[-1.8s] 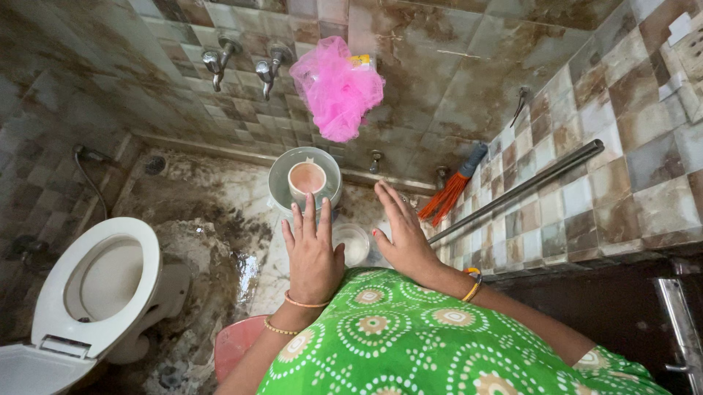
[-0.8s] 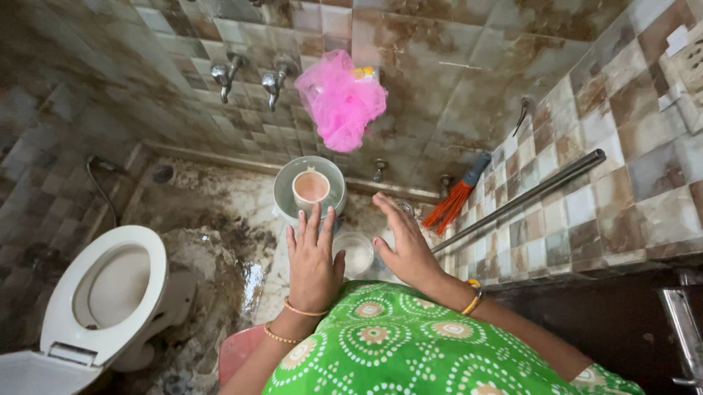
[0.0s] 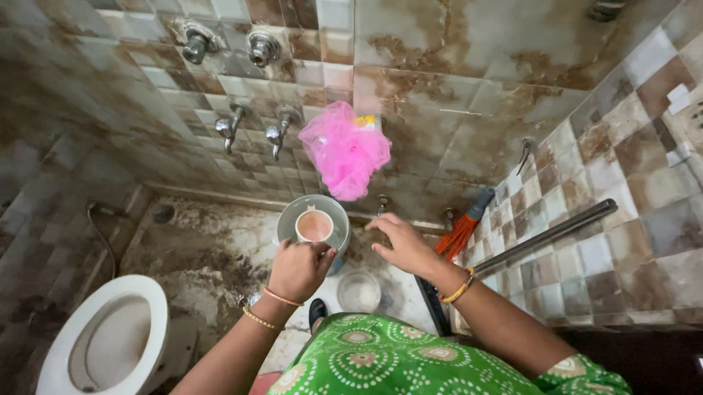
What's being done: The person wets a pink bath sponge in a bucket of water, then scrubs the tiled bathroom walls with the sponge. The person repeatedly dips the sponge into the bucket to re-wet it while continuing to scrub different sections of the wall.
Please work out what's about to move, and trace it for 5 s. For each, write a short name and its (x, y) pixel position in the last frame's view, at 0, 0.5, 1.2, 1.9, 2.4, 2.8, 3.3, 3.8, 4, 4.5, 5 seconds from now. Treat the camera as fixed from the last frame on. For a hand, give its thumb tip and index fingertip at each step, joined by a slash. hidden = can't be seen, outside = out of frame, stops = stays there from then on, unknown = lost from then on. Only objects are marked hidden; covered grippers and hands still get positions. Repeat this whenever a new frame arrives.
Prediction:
pink mesh bath sponge: (345, 150) (335, 144) (324, 145) (310, 174) (321, 202) (310, 188) (294, 181) (302, 175) (303, 205) (370, 237) (346, 269)
left hand: (332, 255)/(327, 260) (312, 204)/(304, 161) (317, 154)/(316, 145) (291, 166)/(300, 163) (309, 207)/(316, 199) (297, 200)/(299, 160) (289, 192)/(296, 181) (291, 195)/(279, 148) (315, 225)/(305, 159) (375, 249)/(356, 201) (345, 273)/(330, 248)
right hand: (373, 247)/(369, 227) (355, 166)/(380, 120) (352, 145)/(353, 141) (361, 183)/(357, 173) (367, 209)/(378, 212) (336, 179)/(338, 181) (291, 198)/(307, 148) (314, 199)/(308, 172) (306, 210)/(301, 180) (369, 246)/(377, 205) (348, 288)/(348, 242)

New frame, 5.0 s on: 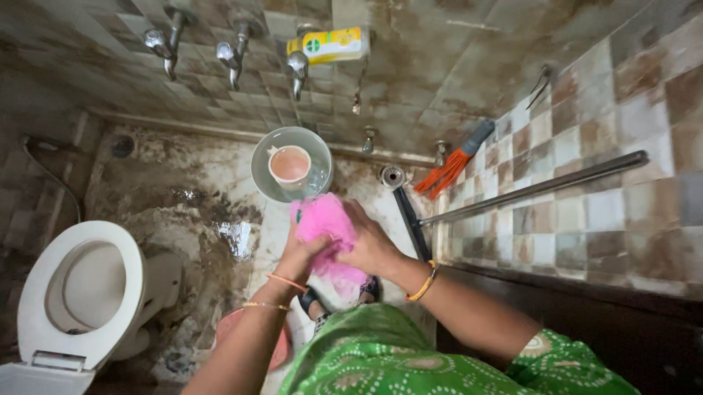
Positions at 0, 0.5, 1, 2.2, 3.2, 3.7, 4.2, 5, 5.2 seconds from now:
pink mesh bath sponge: (327, 233) (363, 235) (357, 249) (352, 240) (264, 336) (252, 347) (276, 337) (259, 336) (280, 315)
clear round plastic tub: (339, 220) (339, 220) (339, 220) (336, 234) (248, 343) (246, 351) stops
left hand: (327, 238)/(309, 204) (309, 257)/(302, 242) (319, 271)/(315, 261) (325, 250)/(319, 248) (254, 370)/(249, 374) (278, 359)/(239, 379) (274, 367)/(235, 382) (274, 369)/(230, 372) (276, 368)/(234, 369)
right hand: (331, 255)/(330, 203) (380, 235)/(390, 222) (367, 249)/(366, 240) (360, 237)/(368, 225) (270, 325)/(270, 310) (268, 362)/(248, 354) (279, 337)/(275, 330) (275, 351)/(251, 346) (295, 336)/(291, 334)

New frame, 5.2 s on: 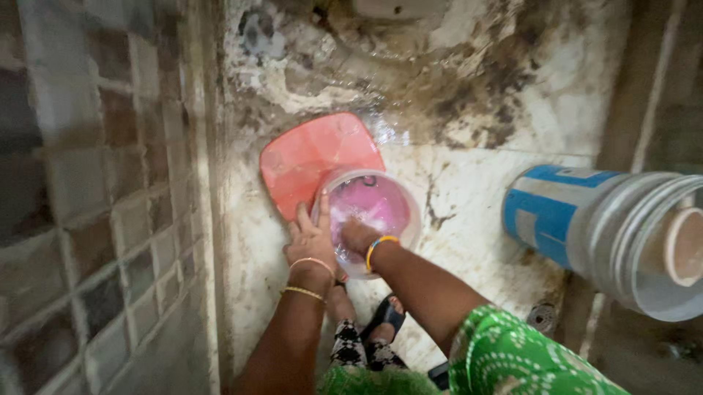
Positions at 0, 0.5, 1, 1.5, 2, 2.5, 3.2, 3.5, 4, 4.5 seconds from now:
pink mesh bath sponge: (368, 208) (351, 212) (372, 208) (350, 223) (371, 209) (349, 223) (362, 211) (353, 224) (360, 208) (363, 226)
right hand: (343, 240)/(338, 228) (364, 239)/(363, 212) (337, 236)/(341, 217) (358, 232)/(364, 210) (346, 243)/(345, 206) (354, 217)/(360, 194) (358, 237)/(361, 235) (346, 219)/(359, 218) (345, 241)/(348, 192) (349, 237)/(348, 219)

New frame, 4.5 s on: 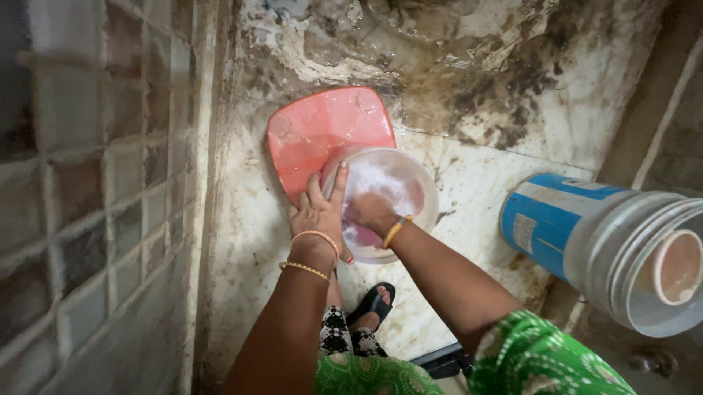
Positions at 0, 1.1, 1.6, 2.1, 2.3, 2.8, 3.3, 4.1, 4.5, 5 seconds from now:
pink mesh bath sponge: (368, 208) (358, 214) (379, 192) (364, 213) (354, 203) (358, 195) (352, 211) (365, 203) (360, 209) (360, 189)
right hand: (352, 217)/(353, 200) (342, 203)/(342, 191) (350, 226)/(353, 180) (339, 204)/(350, 204) (359, 211)/(372, 195) (340, 214)/(341, 194) (345, 216)/(353, 191) (351, 235)/(348, 221) (369, 255)/(371, 219) (350, 217)/(347, 196)

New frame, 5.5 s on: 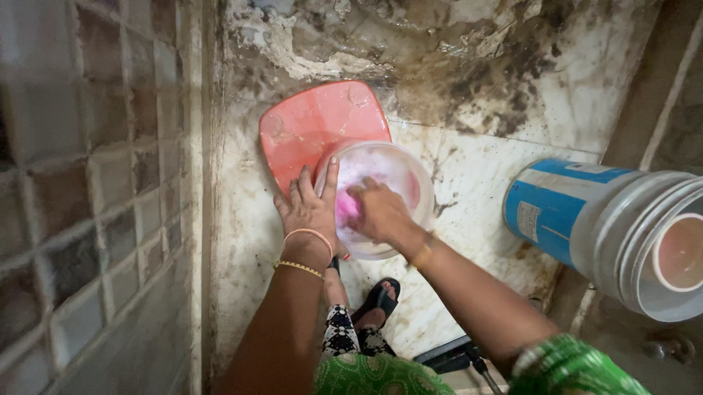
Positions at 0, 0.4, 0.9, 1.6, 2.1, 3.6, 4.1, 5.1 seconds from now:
pink mesh bath sponge: (351, 204) (375, 208) (366, 201) (381, 213) (371, 201) (377, 197) (376, 200) (368, 214)
right hand: (350, 221)/(350, 193) (386, 262)/(385, 235) (364, 227)/(358, 214) (394, 272)/(389, 232) (368, 228)/(360, 216) (361, 220)/(361, 209) (379, 249)/(374, 209) (387, 259)/(371, 213)

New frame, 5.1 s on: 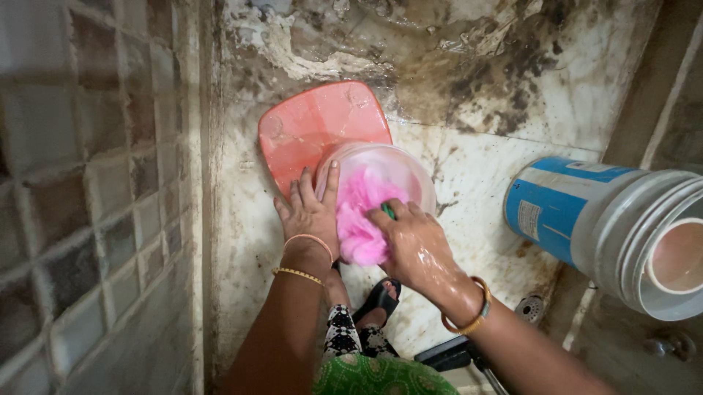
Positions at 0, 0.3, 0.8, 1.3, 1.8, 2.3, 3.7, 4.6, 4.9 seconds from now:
pink mesh bath sponge: (367, 214) (370, 200) (370, 199) (399, 250) (423, 284) (440, 284) hidden hidden hidden
clear round plastic tub: (377, 199) (374, 201) (372, 200) (362, 189) (362, 189) (362, 189) (362, 189) hidden hidden
left hand: (340, 245)/(330, 157) (345, 260)/(329, 161) (344, 262)/(329, 161) (358, 240)/(332, 207) (381, 232)/(411, 214) (405, 219)/(405, 218) unknown
right hand: (385, 258)/(369, 213) (362, 233)/(351, 189) (361, 224)/(364, 197) (415, 286)/(413, 243) (454, 355)/(482, 261) outside/(539, 324) unknown

